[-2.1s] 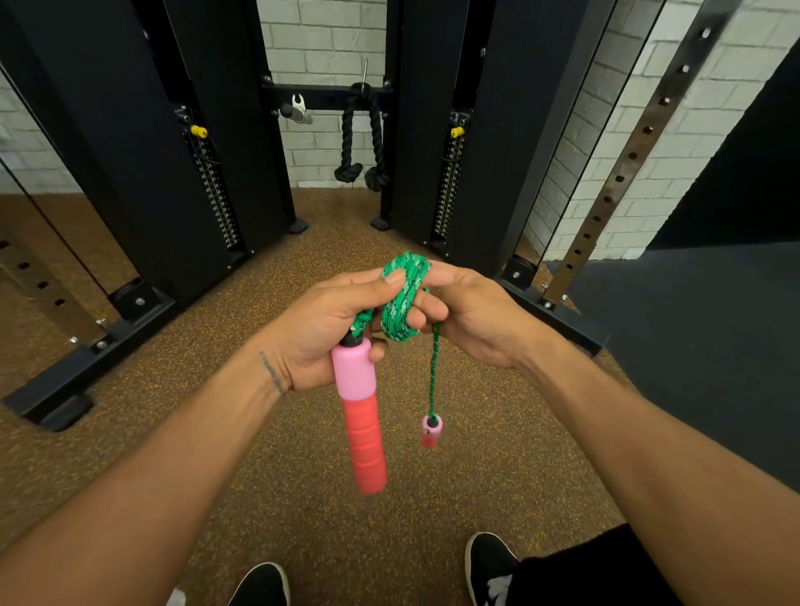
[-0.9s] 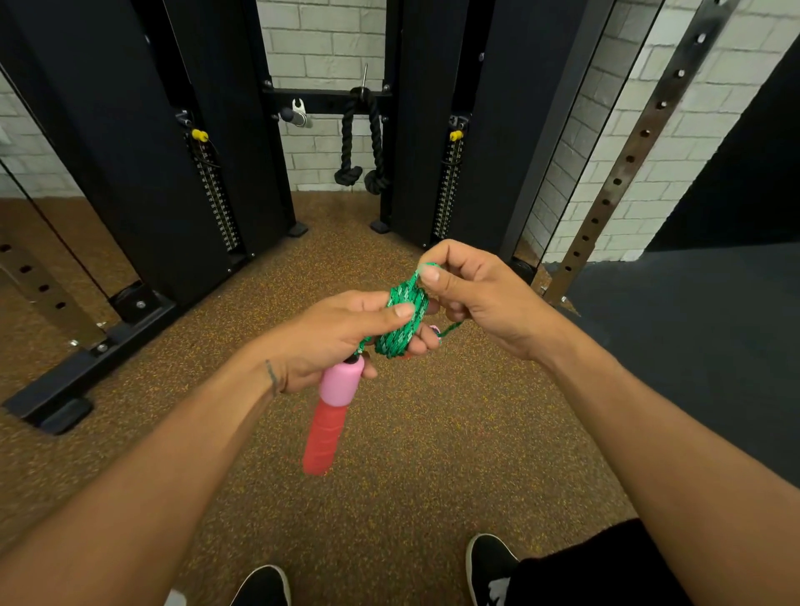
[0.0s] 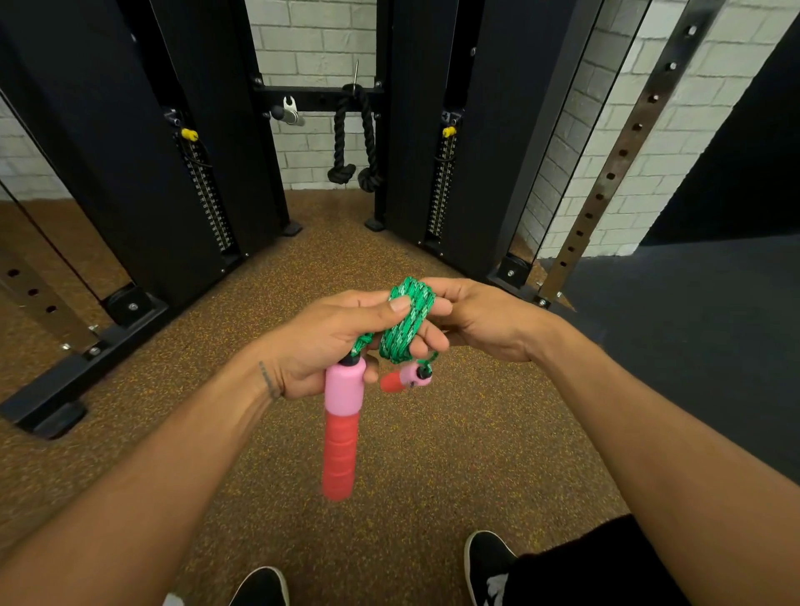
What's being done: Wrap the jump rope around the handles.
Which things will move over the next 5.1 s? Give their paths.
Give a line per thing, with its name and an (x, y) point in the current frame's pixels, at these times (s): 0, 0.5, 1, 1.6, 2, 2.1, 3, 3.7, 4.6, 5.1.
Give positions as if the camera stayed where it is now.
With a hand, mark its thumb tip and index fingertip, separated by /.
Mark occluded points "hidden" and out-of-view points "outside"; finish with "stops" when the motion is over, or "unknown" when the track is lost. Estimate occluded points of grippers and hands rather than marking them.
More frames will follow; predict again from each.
green jump rope with pink and red handles: (390, 347) (369, 329) (371, 337) (371, 354) (369, 378) (368, 379) (387, 331) (380, 338) (379, 353) (366, 357)
left hand: (410, 305)/(445, 312) (378, 262)/(400, 264) (385, 283)/(402, 291) (396, 316)/(403, 346) (400, 384)/(400, 379) (401, 385)/(404, 375) (410, 260)/(405, 306) (382, 260)/(388, 299) (374, 322)/(389, 302) (353, 327)/(358, 297)
right hand: (415, 316)/(392, 310) (374, 347)/(374, 371) (391, 362)/(391, 371) (398, 338)/(387, 294) (393, 370)/(356, 320) (392, 366)/(363, 329) (387, 317)/(394, 290) (381, 324)/(377, 299) (377, 331)/(386, 331) (373, 323)/(362, 323)

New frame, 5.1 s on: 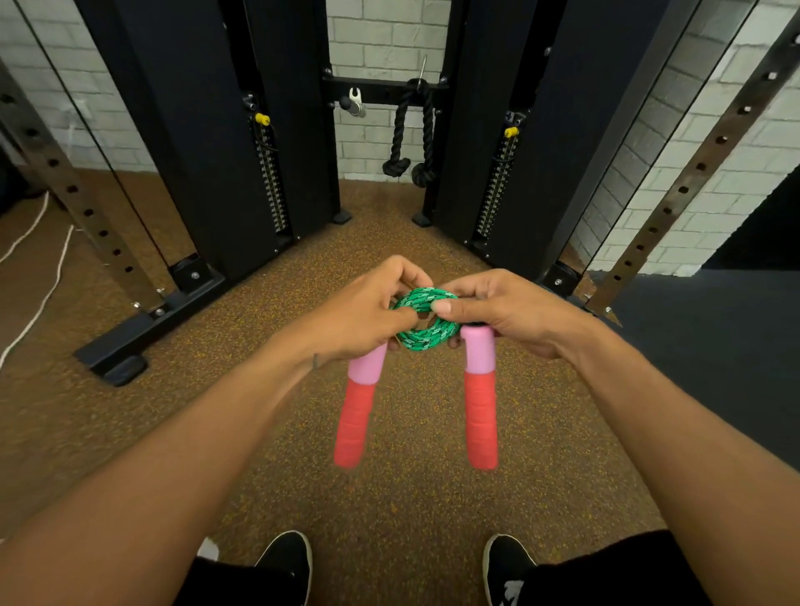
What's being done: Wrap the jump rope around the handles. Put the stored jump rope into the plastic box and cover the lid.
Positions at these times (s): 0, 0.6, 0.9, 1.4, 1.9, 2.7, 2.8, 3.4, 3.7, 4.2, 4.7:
green jump rope with pink and red handles: (425, 344) (321, 342) (207, 422) (145, 529) (128, 590) outside outside outside outside outside outside
left hand: (415, 313)/(423, 285) (300, 320)/(311, 287) (190, 407)/(198, 370) (124, 512)/(130, 487) (119, 564)/(121, 540) (143, 598)/(139, 571) (138, 600)/(133, 571) (143, 579)/(138, 572) (110, 584)/(114, 569) outside outside
right hand: (435, 311)/(423, 311) (320, 309)/(313, 298) (196, 399)/(194, 382) (133, 511)/(126, 503) (126, 560)/(122, 557) (162, 586)/(173, 583) (160, 580)/(168, 576) (154, 557)/(163, 559) (99, 581)/(109, 583) (66, 578)/(73, 581) (36, 562)/(63, 549)

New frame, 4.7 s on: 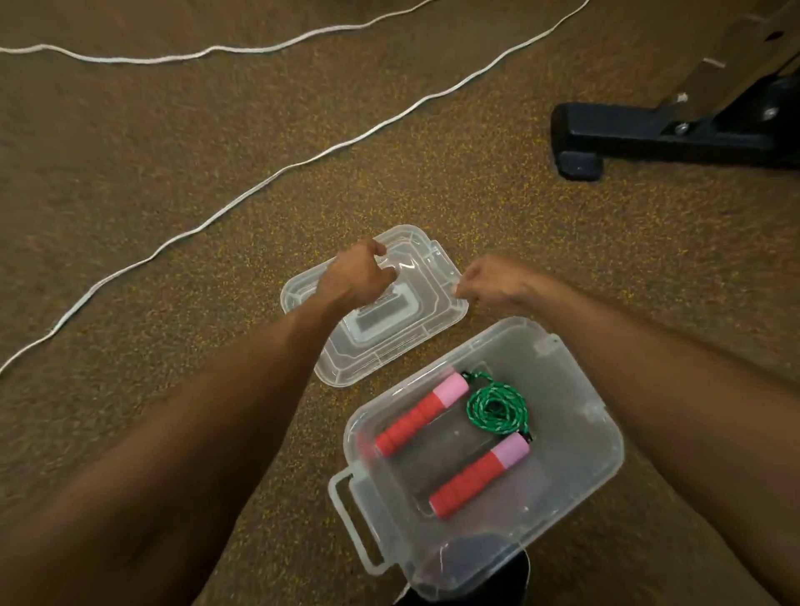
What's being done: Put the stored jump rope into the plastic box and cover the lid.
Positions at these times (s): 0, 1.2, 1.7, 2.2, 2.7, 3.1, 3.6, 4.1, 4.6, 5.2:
clear plastic box lid: (374, 305) (442, 305) (493, 431) (493, 454) (485, 441) (486, 440) (486, 462) (479, 455) (481, 458) (507, 510)
left hand: (398, 268)/(384, 252) (539, 274)/(470, 255) (632, 466)/(566, 390) (603, 527)/(571, 453) (573, 520)/(560, 462) (581, 525)/(563, 457) (632, 525)/(614, 414) (609, 513)/(615, 411) (610, 508)/(615, 408) (494, 460)/(465, 392)
right hand: (456, 290)/(467, 297) (547, 276)/(525, 280) (596, 332)/(583, 340) (588, 399)/(585, 356) (577, 389)/(576, 348) (576, 390)/(577, 367) (595, 398)/(610, 396) (593, 410)/(607, 389) (599, 412)/(607, 403) (514, 525)/(497, 445)

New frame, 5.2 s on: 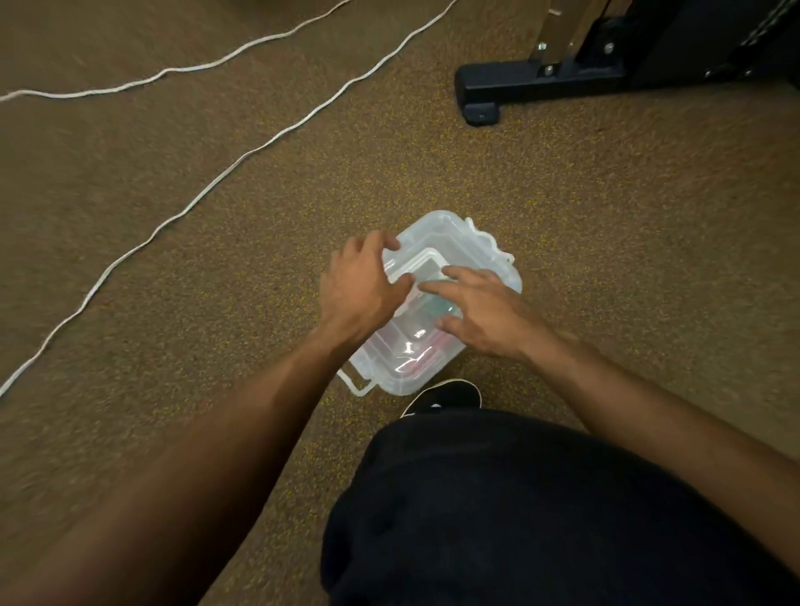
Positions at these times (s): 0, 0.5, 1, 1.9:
left hand: (416, 278)/(393, 245) (366, 322)/(344, 343) (369, 322)/(349, 331) (364, 322)/(348, 333)
right hand: (436, 318)/(420, 276) (388, 369)/(377, 307) stops

